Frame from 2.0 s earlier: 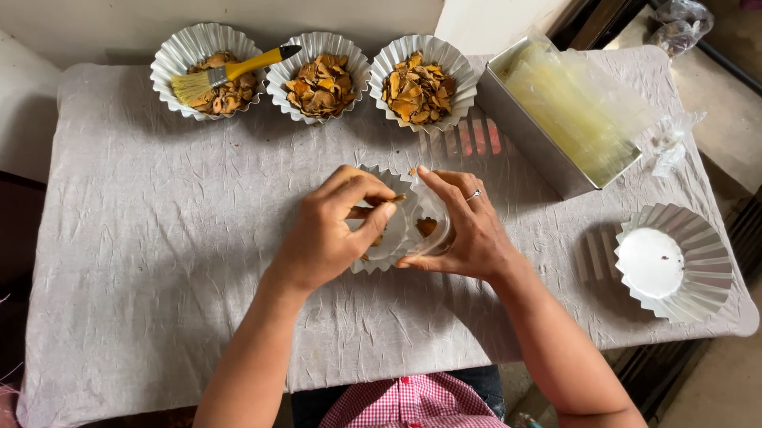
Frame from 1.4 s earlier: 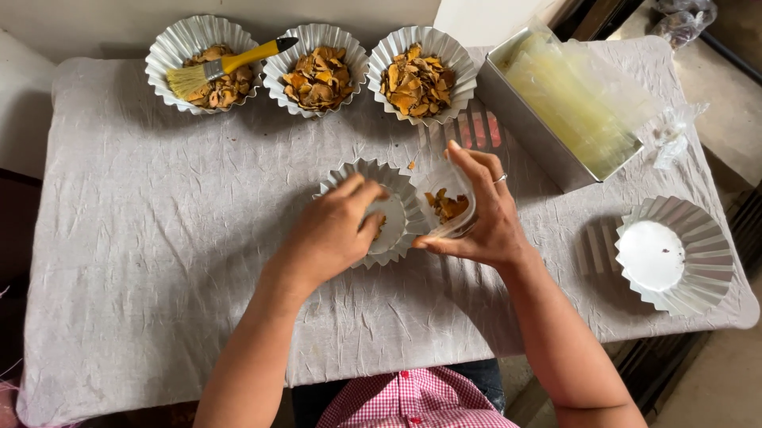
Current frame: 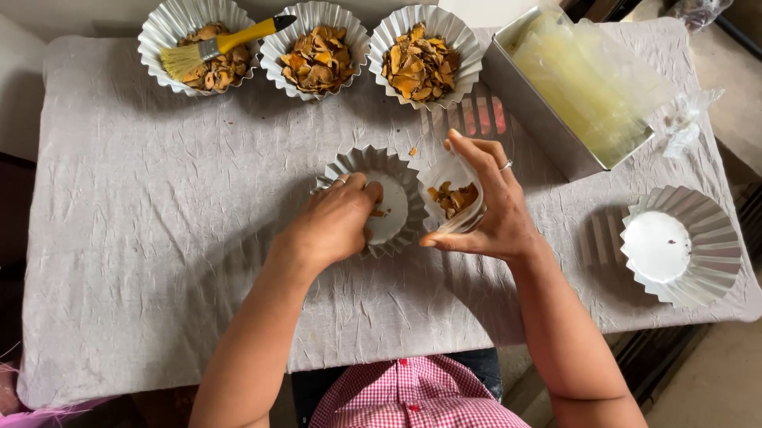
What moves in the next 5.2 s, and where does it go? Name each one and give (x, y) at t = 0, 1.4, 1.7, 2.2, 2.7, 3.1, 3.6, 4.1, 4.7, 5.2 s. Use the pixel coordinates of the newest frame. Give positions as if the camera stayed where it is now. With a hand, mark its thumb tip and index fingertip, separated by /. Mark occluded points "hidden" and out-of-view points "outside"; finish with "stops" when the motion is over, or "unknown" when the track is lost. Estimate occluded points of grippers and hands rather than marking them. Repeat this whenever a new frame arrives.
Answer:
clear plastic bag of dried slices: (452, 197) (439, 213) (447, 234) (437, 256) (443, 261) (716, 231) (677, 227) (667, 221) stops
yellow-handled brush: (224, 45) (224, 45) (224, 45) (224, 45) (224, 45) (224, 45) (224, 45) (224, 45) (224, 44) (271, 180)
fluted metal tin: (370, 201) (370, 201) (370, 201) (370, 201) (370, 201) (370, 201) (378, 200) (424, 188) (424, 188) (434, 181)
fluted metal tin: (199, 46) (199, 46) (199, 46) (199, 46) (199, 46) (199, 46) (199, 46) (199, 46) (191, 49) (241, 173)
left hand: (361, 236)/(372, 205) (436, 228)/(433, 204) (433, 244)/(439, 232) (422, 238)/(421, 202) (441, 255)/(404, 260) (405, 223)/(391, 228) (347, 179)/(339, 163) (360, 191)/(349, 150) (232, 102)/(218, 88) (260, 227)/(258, 215)
right hand: (416, 246)/(454, 134) (408, 244)/(451, 139) (475, 205)/(443, 183) (436, 220)/(425, 216) (453, 234)/(453, 238) outside (733, 178)/(721, 173) (734, 212)/outside (457, 247)/(456, 207) (456, 236)/(466, 219)

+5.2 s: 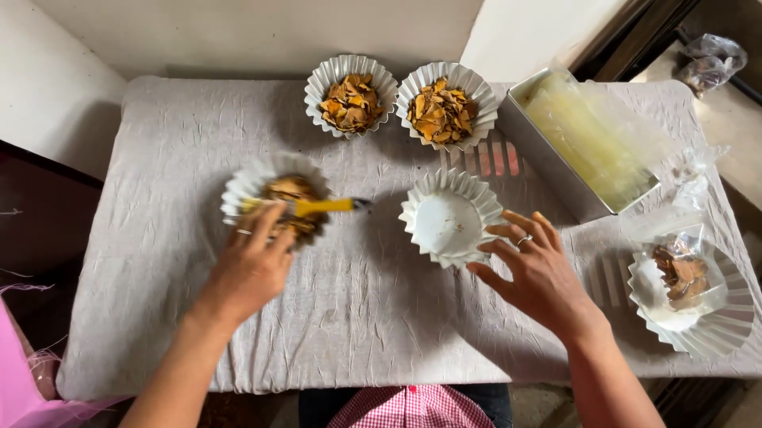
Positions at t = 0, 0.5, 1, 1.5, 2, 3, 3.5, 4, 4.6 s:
yellow-handled brush: (304, 207) (389, 206) (384, 198) (293, 177) (292, 179) (271, 184) (267, 200) (271, 183) (269, 180)
fluted metal tin: (451, 218) (467, 203) stops
fluted metal tin: (277, 200) (362, 193) stops
left hand: (289, 249)/(288, 238) (381, 252)/(368, 229) (382, 223)/(374, 184) (324, 179)/(313, 160) (325, 174)/(316, 162) (303, 172)/(295, 164) (303, 182)/(298, 173) (302, 173)/(297, 164) (298, 172)/(292, 162)
right hand: (470, 270)/(480, 255) (463, 235)/(462, 210) (443, 212)/(447, 212) (394, 206)/(380, 203) (375, 200)/(374, 195) (373, 200)/(366, 189) (354, 180)/(355, 174) (411, 199)/(411, 188) (344, 212)/(343, 204)

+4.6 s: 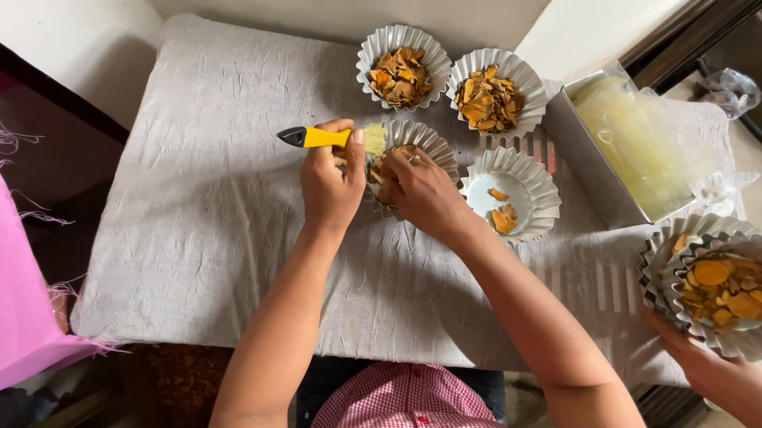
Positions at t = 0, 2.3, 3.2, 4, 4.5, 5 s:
yellow-handled brush: (331, 138) (478, 301) (280, 252) (270, 43) outside (145, 38)
fluted metal tin: (724, 289) outside (330, 248) (309, 50) (295, 22) (209, 44)
fluted metal tin: hidden hidden (332, 257) (315, 55) stops
fluted metal tin: hidden hidden (326, 269) (315, 268) (316, 268) (320, 255)
left hand: (359, 134)/(352, 123) (488, 316)/(488, 315) (280, 259)/(264, 262) (271, 53)/(255, 75) (244, 24)/(233, 37) (162, 54)/(150, 73)
right hand: (386, 185)/(387, 177) (750, 313)/(738, 301) (389, 276)/(388, 236) (369, 283)/(368, 241) (374, 282)/(368, 248) (389, 277)/(386, 261)

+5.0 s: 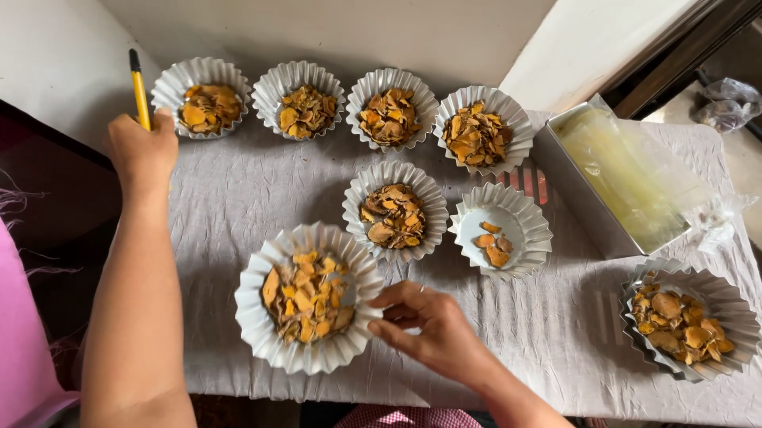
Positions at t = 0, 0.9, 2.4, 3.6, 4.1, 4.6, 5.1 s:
yellow-handled brush: (141, 97) (208, 220) (56, 242) (85, 349) (137, 353) (326, 253) (328, 209)
fluted metal tin: (310, 298) (281, 194) stops
fluted metal tin: (693, 319) (692, 323) (135, 218) (170, 208) stops
fluted metal tin: (687, 326) (687, 326) hidden (183, 325) (197, 319) stops
left hand: (157, 111)/(146, 128) (235, 224)/(226, 242) (103, 240)/(91, 249) (130, 339)/(113, 325) (159, 319)/(149, 313) (366, 232)/(365, 210) (368, 195)/(367, 185)
right hand: (370, 329)/(369, 311) (723, 336)/outside unknown

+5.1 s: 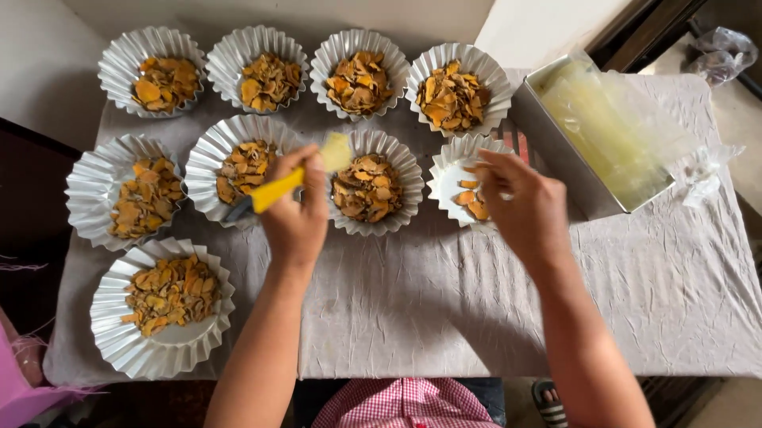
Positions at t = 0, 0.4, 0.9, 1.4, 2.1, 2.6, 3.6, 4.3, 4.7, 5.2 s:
yellow-handled brush: (288, 182) (286, 185) (320, 189) (286, 186) (286, 188) (285, 180) (287, 186) (269, 184) (270, 188) (280, 181)
left hand: (329, 164)/(329, 153) (310, 158)/(306, 147) (342, 176)/(346, 167) (316, 163)/(317, 156) (317, 164)/(318, 156) (311, 159)/(312, 152) (313, 166)/(317, 163) (296, 158)/(299, 154) (303, 161)/(305, 155) (309, 160)/(312, 160)
right hand: (469, 179)/(469, 155) (381, 194)/(383, 184) (385, 169)/(386, 156) (465, 180)/(464, 171) (366, 159)/(365, 149) (448, 187)/(448, 158) (379, 165)/(374, 161) (356, 183)/(358, 160) (358, 173)/(359, 151) (397, 166)/(399, 151)

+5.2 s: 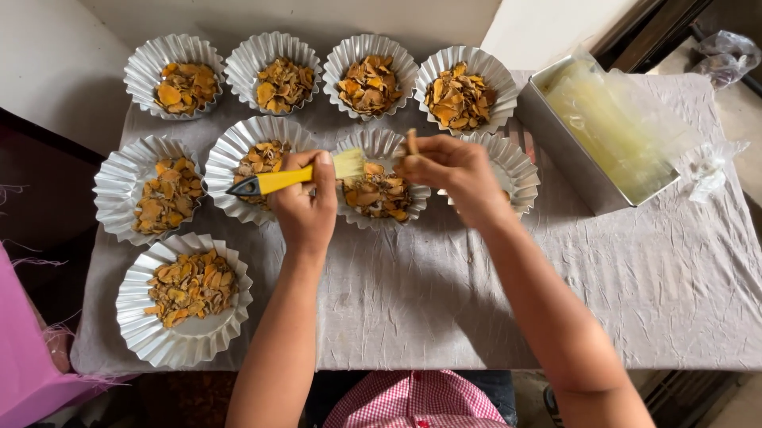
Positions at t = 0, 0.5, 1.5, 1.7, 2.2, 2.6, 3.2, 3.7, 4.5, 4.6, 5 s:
yellow-handled brush: (298, 176) (297, 175) (326, 190) (299, 185) (296, 183) (298, 181) (291, 175) (298, 174) (303, 172) (292, 173) (298, 173)
left hand: (325, 156)/(327, 156) (325, 156)/(327, 154) (346, 166)/(346, 160) (331, 161)/(329, 154) (324, 157)/(322, 152) (328, 157)/(329, 154) (321, 154)/(325, 154) (326, 155)/(329, 153) stops
right hand: (409, 161)/(410, 147) (443, 179)/(449, 151) (398, 150)/(395, 143) (446, 154)/(442, 144) (374, 199)/(369, 178) (379, 170)/(376, 154) (455, 147)/(450, 131) (433, 187)/(430, 160) (389, 161)/(388, 160) (393, 159)/(390, 159) (454, 174)/(456, 166)

